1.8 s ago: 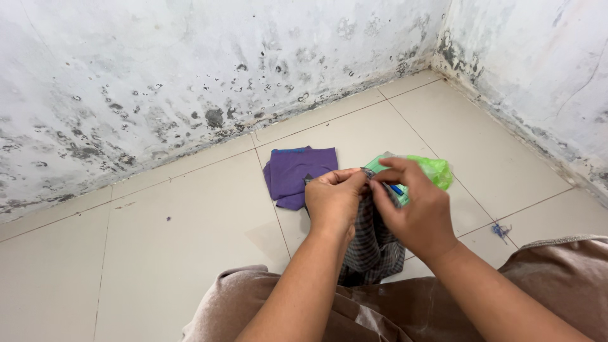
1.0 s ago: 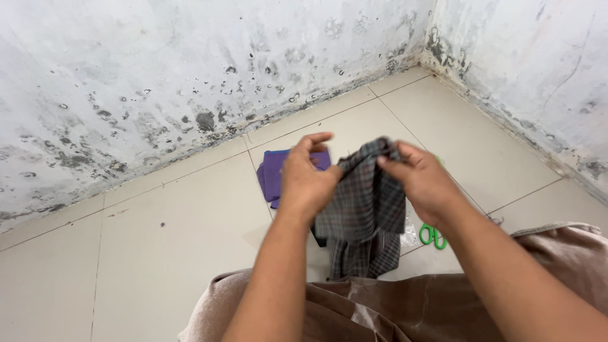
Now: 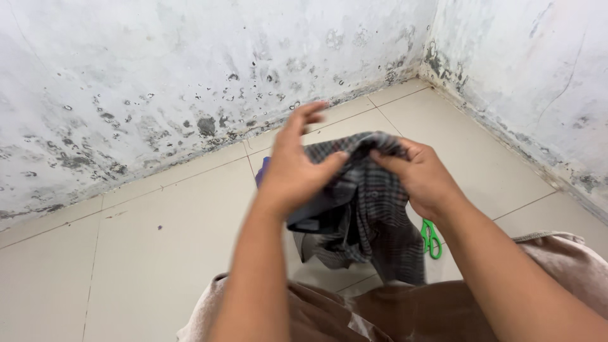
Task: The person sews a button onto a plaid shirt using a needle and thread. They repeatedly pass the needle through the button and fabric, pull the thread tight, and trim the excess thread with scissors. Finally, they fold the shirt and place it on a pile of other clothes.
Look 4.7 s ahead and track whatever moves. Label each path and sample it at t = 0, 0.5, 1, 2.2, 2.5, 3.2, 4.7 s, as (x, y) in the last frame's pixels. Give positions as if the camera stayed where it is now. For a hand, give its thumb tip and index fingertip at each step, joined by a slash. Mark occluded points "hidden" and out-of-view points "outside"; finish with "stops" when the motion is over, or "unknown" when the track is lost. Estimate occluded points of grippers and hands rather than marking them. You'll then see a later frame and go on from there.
grey plaid shirt: (366, 204) (373, 193) (345, 227) (362, 188) (341, 183) (343, 187) (313, 147)
left hand: (343, 160)/(322, 108) (316, 163)/(303, 153) (319, 126)/(322, 129) (281, 143)/(284, 136) (260, 94)/(259, 87) (286, 114)/(284, 122) outside
right hand: (374, 156)/(365, 148) (411, 133)/(394, 137) (380, 162)/(358, 131) (427, 109)/(420, 101) (423, 95)/(419, 89) (370, 108)/(376, 97) (364, 170)/(353, 169)

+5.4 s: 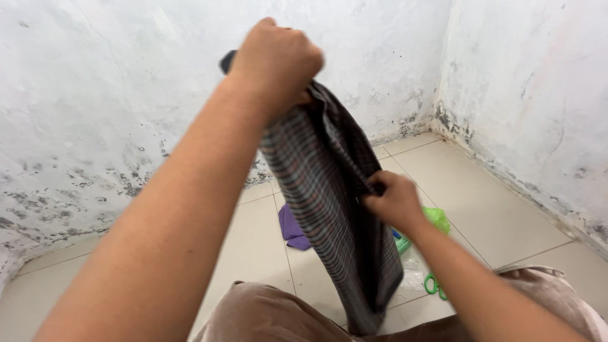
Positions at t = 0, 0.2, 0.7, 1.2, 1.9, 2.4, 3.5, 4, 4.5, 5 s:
grey plaid shirt: (337, 199) (333, 194) (355, 213) (353, 222) (353, 223) (356, 227) (346, 190) (364, 232) (349, 218) (346, 195)
left hand: (307, 102)/(292, 83) (303, 128)/(298, 96) (406, 161)/(399, 124) (346, 166)/(340, 130) (294, 170)/(345, 183) (331, 182)/(336, 182) (274, 232)/(313, 224) (279, 208)/(315, 211) (291, 205)/(329, 204) (292, 187)/(292, 183)
right hand: (366, 199)/(372, 186) (414, 171)/(410, 159) (385, 161)/(378, 152) (380, 198)/(370, 199) (382, 148)/(364, 149) (377, 172)/(383, 160) (343, 148)/(337, 162) (373, 180)/(364, 190) (345, 185)/(341, 189) (355, 181)/(350, 193)

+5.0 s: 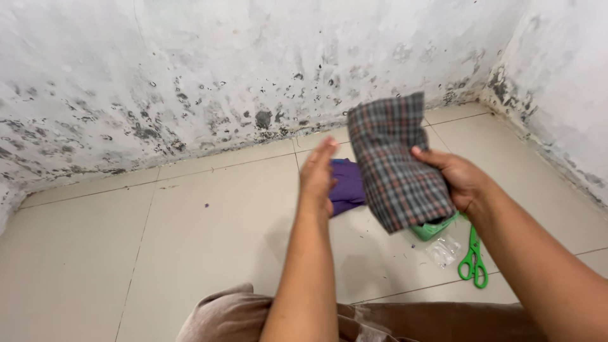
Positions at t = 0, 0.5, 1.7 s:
grey plaid shirt: (397, 163) (392, 143) (379, 174)
folded purple clothes pile: (344, 186) (344, 186) (307, 153)
left hand: (336, 146)/(332, 140) (308, 176)/(298, 182) (271, 190)/(270, 191)
right hand: (414, 149)/(401, 161) (406, 136)/(395, 145) (394, 169)/(393, 171)

